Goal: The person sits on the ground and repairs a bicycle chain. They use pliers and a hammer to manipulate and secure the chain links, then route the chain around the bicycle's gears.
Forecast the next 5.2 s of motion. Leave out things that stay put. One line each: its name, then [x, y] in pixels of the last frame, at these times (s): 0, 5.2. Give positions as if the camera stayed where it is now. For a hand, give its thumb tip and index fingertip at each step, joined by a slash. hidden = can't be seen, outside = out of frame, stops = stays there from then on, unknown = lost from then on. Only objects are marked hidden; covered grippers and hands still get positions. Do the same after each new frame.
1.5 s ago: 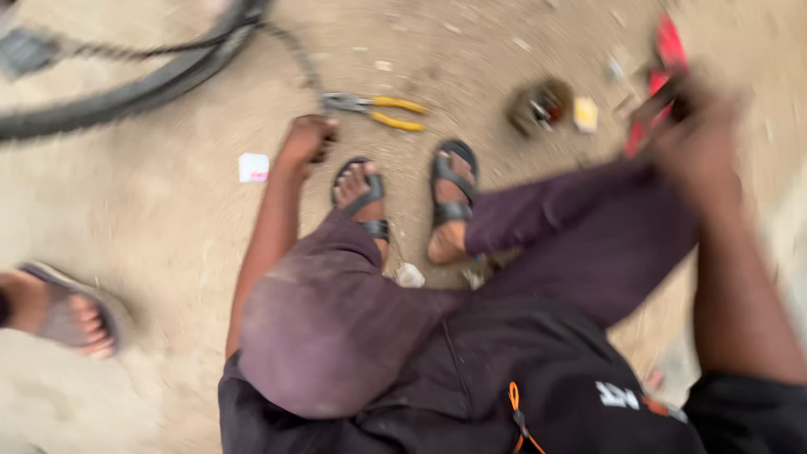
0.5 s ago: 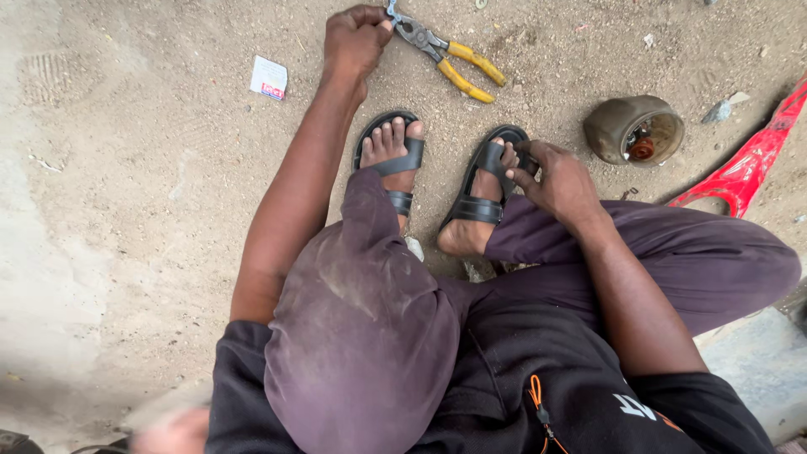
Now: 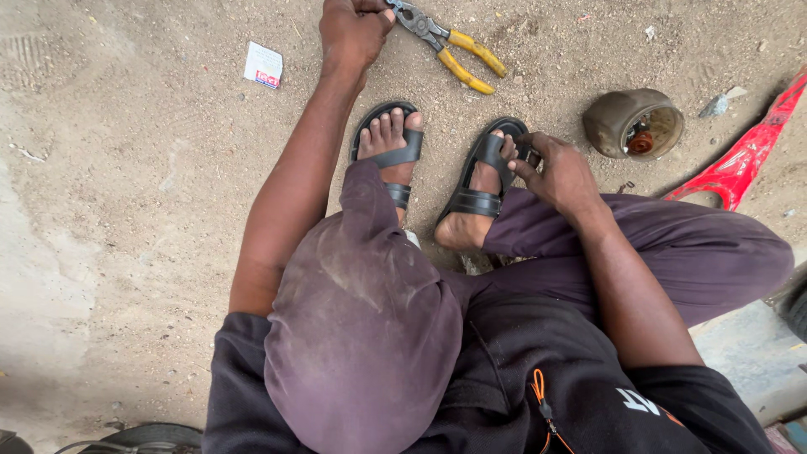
right hand: [510, 166]/[525, 139] [423, 111]/[426, 107]

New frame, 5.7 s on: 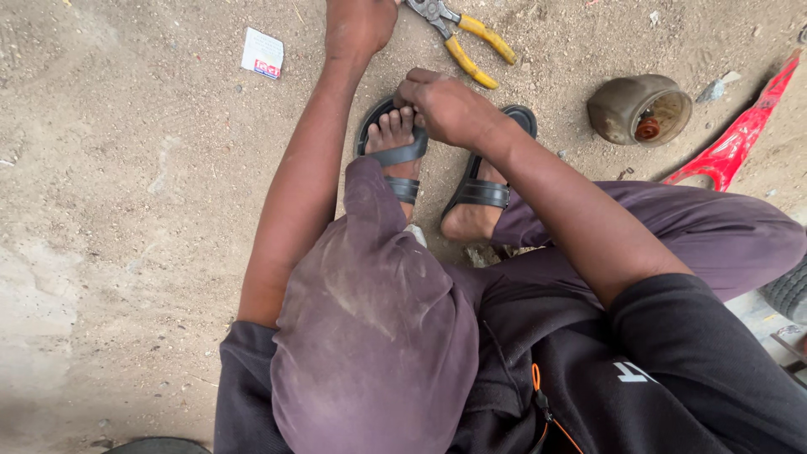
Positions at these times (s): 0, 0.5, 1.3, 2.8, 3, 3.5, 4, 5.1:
small chain link clip: hidden [430, 104] [441, 77] stops
left hand: outside outside/[381, 5] outside outside outside outside outside outside
right hand: [419, 117]/[405, 99] [446, 105]/[409, 90] [507, 126]/[497, 117] [549, 92]/[593, 52] [743, 103]/[792, 88] outside [613, 111]/[650, 75] [505, 98]/[511, 43]

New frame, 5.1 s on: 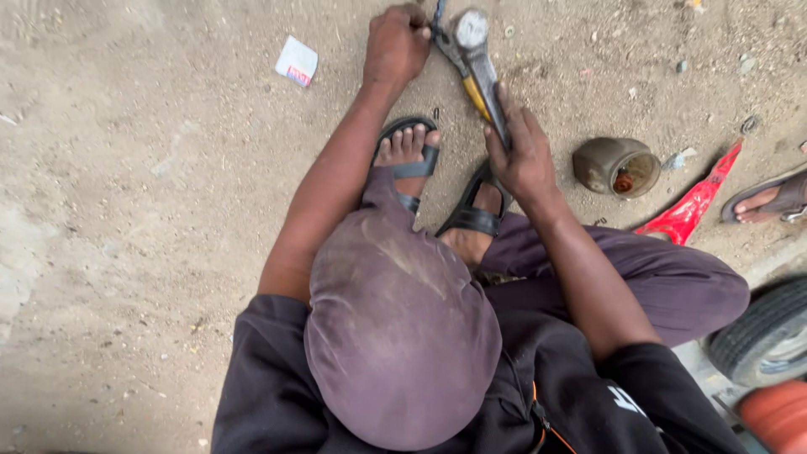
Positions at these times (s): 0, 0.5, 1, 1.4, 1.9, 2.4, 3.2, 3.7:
bicycle chain: [439, 13] [436, 15] [433, 13] [437, 4] [443, 8] outside stops
steel hammer: [485, 82] [507, 71] [507, 68] [517, 83] [553, 146] [561, 133] stops
thin metal nail: [558, 142] [558, 142] [558, 142] [558, 142] [558, 142] [558, 142] [586, 131] hidden
left hand: [427, 30]/[423, 22] [421, 30]/[421, 25] [416, 32]/[417, 26] [420, 31]/[415, 23] [422, 25]/outside [451, 44]/[431, 47] [479, 102]/[472, 100] [444, 32]/[442, 35]
right hand: [490, 132]/[504, 86] [500, 117]/[527, 80] [502, 118]/[526, 81] [509, 122]/[538, 81] [529, 160]/[548, 141] [591, 180]/[599, 178] [564, 153]/[574, 152] [477, 98]/[506, 64]

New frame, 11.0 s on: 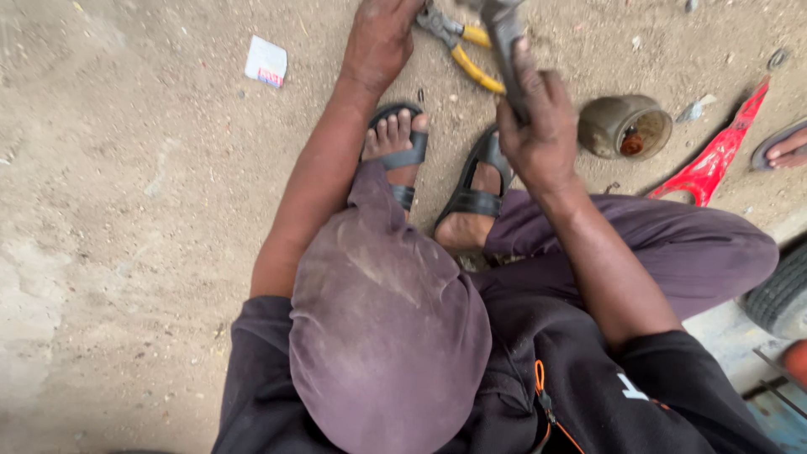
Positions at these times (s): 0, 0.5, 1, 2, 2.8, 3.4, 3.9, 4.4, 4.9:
bicycle chain: hidden hidden hidden outside [558, 292] [557, 341] [466, 176] [480, 121] [547, 182]
steel hammer: [509, 57] [506, 51] [510, 60] [510, 112] [603, 350] stops
thin metal nail: hidden hidden hidden hidden hidden outside [680, 285] [627, 299] [574, 313]
right hand: [502, 96]/[524, 45] [500, 96]/[521, 45] [500, 105]/[527, 50] [496, 149]/[518, 91] outside [701, 262]/[734, 211] [641, 200]/[647, 165] [646, 166]/[667, 144] [723, 204]/[725, 177]

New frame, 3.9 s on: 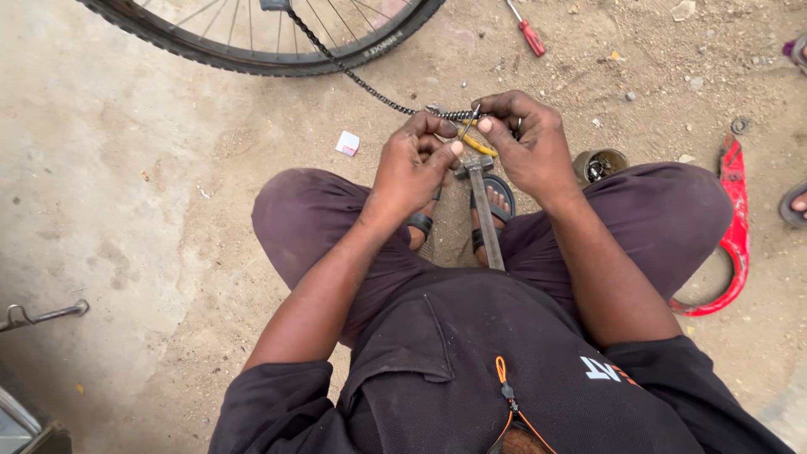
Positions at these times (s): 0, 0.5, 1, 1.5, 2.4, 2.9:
bicycle chain: [393, 105] [399, 91] [409, 89] [370, 100] [370, 109] [367, 108]
thin metal nail: [470, 120] [444, 128] [420, 136] [397, 143] stops
left hand: [459, 147]/[454, 136] [445, 147]/[443, 133] [490, 127]/[481, 92] [492, 156]/[503, 131] [501, 151]/[502, 134] [499, 146]/[499, 132]
right hand: [480, 121]/[478, 108] [492, 119]/[494, 106] [504, 107]/[500, 98] [513, 152]/[513, 132] [511, 149]/[516, 138] [512, 142]/[510, 138]

